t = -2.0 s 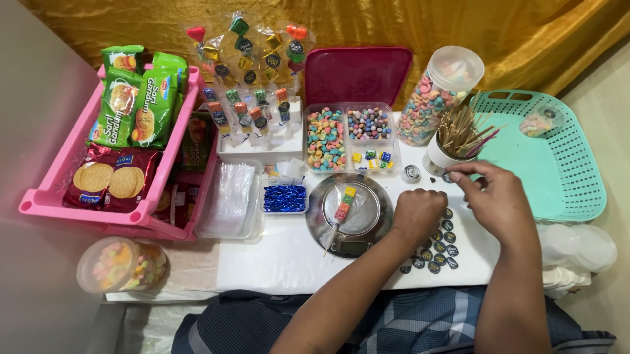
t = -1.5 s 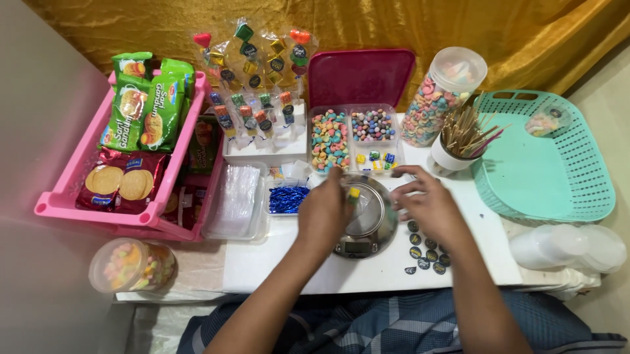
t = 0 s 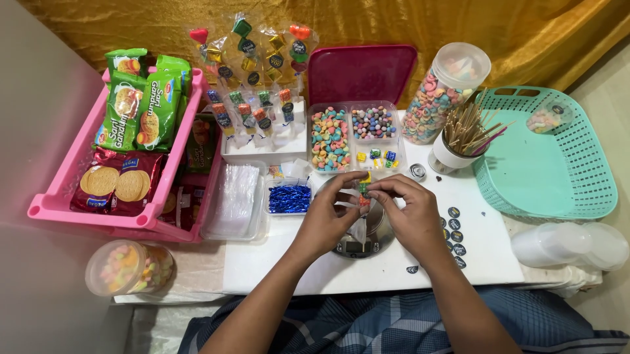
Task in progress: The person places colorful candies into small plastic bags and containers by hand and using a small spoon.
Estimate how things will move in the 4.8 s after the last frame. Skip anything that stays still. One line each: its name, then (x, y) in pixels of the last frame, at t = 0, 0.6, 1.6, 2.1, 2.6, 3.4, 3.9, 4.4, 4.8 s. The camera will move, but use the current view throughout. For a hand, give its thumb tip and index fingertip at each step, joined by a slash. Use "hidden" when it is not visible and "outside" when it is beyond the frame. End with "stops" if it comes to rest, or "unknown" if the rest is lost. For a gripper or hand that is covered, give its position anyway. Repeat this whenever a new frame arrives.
left hand: (365, 210)/(367, 171) (367, 208)/(369, 170) (368, 207)/(369, 171) (351, 193)/(348, 159) (357, 190)/(338, 157) (359, 190)/(339, 160) (361, 194)/(343, 165) (361, 194)/(347, 171) (362, 195)/(346, 171)
right hand: (371, 189)/(368, 186) (372, 189)/(368, 178) (369, 186)/(393, 162) (362, 193)/(378, 165) (367, 189)/(365, 179) (373, 184)/(372, 179) (376, 185)/(372, 182) stops

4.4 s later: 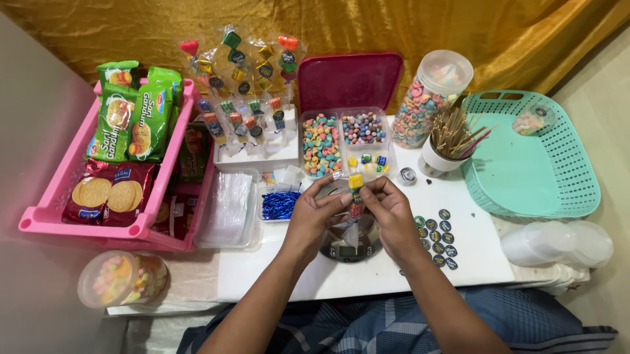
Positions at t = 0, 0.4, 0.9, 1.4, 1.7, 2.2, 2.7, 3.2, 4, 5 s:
wrapped candy skewer: (355, 200) (355, 202) (353, 199) (338, 186) (347, 176) (317, 172) (260, 126) (275, 129) stops
round black sticker: (356, 198) (356, 199) (354, 197) (339, 181) (348, 171) (317, 168) (261, 124) (276, 128) stops
left hand: (351, 199)/(337, 176) (351, 199)/(336, 176) (346, 195)/(336, 174) (329, 182)/(320, 166) (351, 197)/(327, 163) (325, 188)/(325, 180) (272, 141)/(269, 131) (280, 143)/(279, 136) (281, 145)/(279, 143) (282, 148)/(278, 145)
right hand: (363, 187)/(362, 189) (359, 188)/(361, 190) (360, 186)/(357, 186) (338, 225)/(336, 220) (348, 212)/(342, 209) (346, 208)/(340, 202) (339, 212)/(334, 206) (336, 214)/(331, 209) (333, 214)/(329, 210) (331, 216)/(326, 212)

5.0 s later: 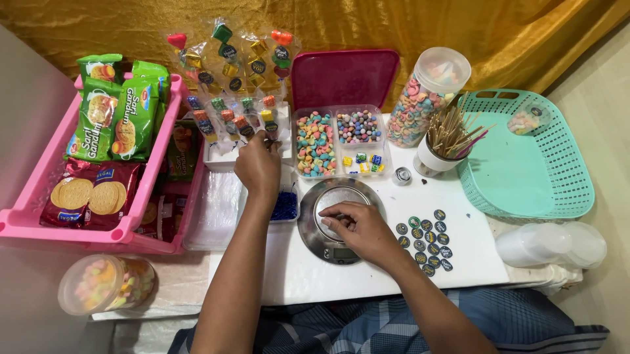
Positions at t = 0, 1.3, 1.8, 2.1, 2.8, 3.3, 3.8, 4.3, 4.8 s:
small clear cup with hinged lid: (550, 240) (550, 240) (550, 240) (550, 240) (555, 241) (539, 240) (409, 215) (367, 206) (365, 201)
left hand: (275, 147)/(271, 143) (308, 183)/(308, 178) (327, 192)/(328, 184) (333, 205)/(334, 198) (333, 204)/(335, 199) (340, 200)/(337, 210) (400, 222)/(387, 181) (371, 217)/(353, 179) (339, 198)/(349, 179)
right hand: (326, 218)/(321, 214) (376, 190)/(371, 182) (510, 198)/(522, 181) (524, 226)/(548, 207) (542, 228)/(559, 207) (500, 226)/(530, 211) (405, 211)/(437, 211) (360, 214)/(369, 190) (364, 209)/(360, 193)

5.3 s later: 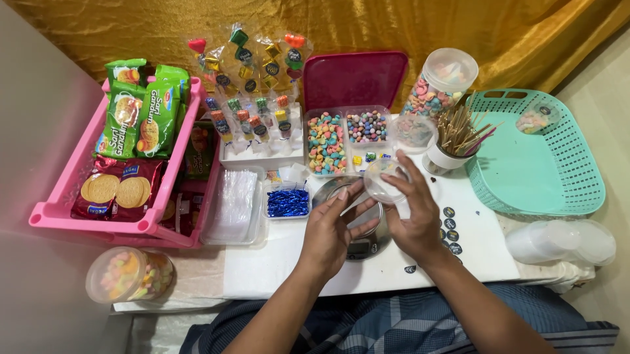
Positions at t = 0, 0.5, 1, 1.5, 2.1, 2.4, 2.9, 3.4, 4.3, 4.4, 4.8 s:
small clear cup with hinged lid: (386, 181) (386, 182) (381, 185) (386, 188) (394, 174) (394, 171) (378, 183) (378, 175) (351, 183) stops
left hand: (346, 192)/(361, 183) (347, 195)/(364, 188) (345, 197)/(362, 190) (343, 198)/(363, 191) (337, 193)/(360, 188) (339, 190)/(358, 186) (356, 195)/(351, 192) (350, 186)/(348, 185) (371, 200)/(344, 155) (368, 198)/(343, 154) (368, 198)/(347, 159)
right hand: (382, 196)/(382, 178) (390, 190)/(377, 179) (376, 194)/(373, 186) (377, 195)/(375, 190) (387, 183)/(393, 171) (380, 193)/(413, 147) (373, 204)/(395, 152) (368, 195)/(390, 144) (458, 144)/(477, 125) (490, 132)/(514, 115) (488, 131)/(491, 122)

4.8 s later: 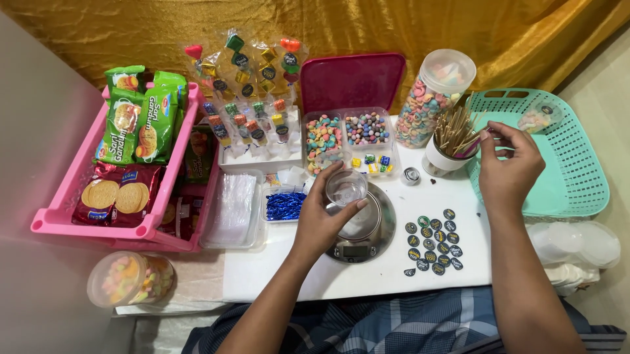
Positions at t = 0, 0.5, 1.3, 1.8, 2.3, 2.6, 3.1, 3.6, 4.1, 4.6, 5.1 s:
small purple spoon: (474, 144) (479, 140) (404, 148) (390, 138) (385, 138) (384, 137) (379, 141) (381, 141) stops
left hand: (365, 202)/(344, 163) (365, 206)/(346, 167) (365, 208)/(334, 161) (357, 203)/(328, 161) stops
right hand: (487, 133)/(490, 124) (494, 127)/(502, 125) (420, 157)/(430, 158) (406, 154)/(398, 138) (397, 161)/(391, 142) (401, 159)/(392, 139) (391, 157)/(381, 142) (390, 148)/(382, 140) (393, 146)/(383, 139) (392, 149)/(386, 142) (400, 151)/(392, 142)

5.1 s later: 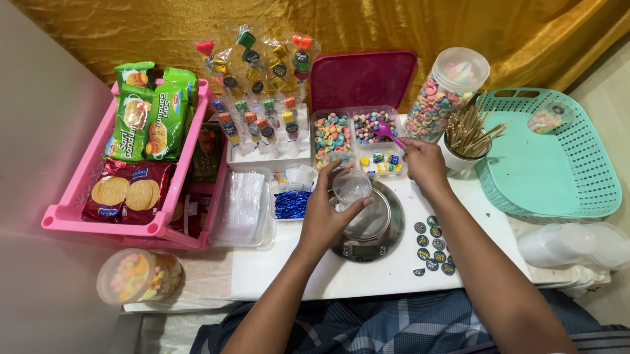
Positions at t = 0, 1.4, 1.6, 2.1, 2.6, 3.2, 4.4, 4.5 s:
small clear cup with hinged lid: (351, 189) (359, 193) (359, 193) (360, 194) (362, 196) stops
small purple spoon: (397, 141) (388, 198) (388, 197) (391, 197) stops
spoonful of round pastel candies: (377, 127) (356, 194) (358, 193) (360, 192) (358, 193) (358, 196) (358, 201) (362, 203)
left hand: (370, 201)/(339, 158) (376, 210)/(345, 163) (375, 211)/(346, 163) (377, 211)/(347, 163) (380, 213)/(350, 165) stops
right hand: (409, 150)/(402, 141) (414, 203)/(398, 200) (415, 204)/(399, 201) (417, 203)/(404, 199) (416, 200)/(401, 197) (417, 206)/(404, 205) (422, 206)/(405, 199) (422, 208)/(405, 201)

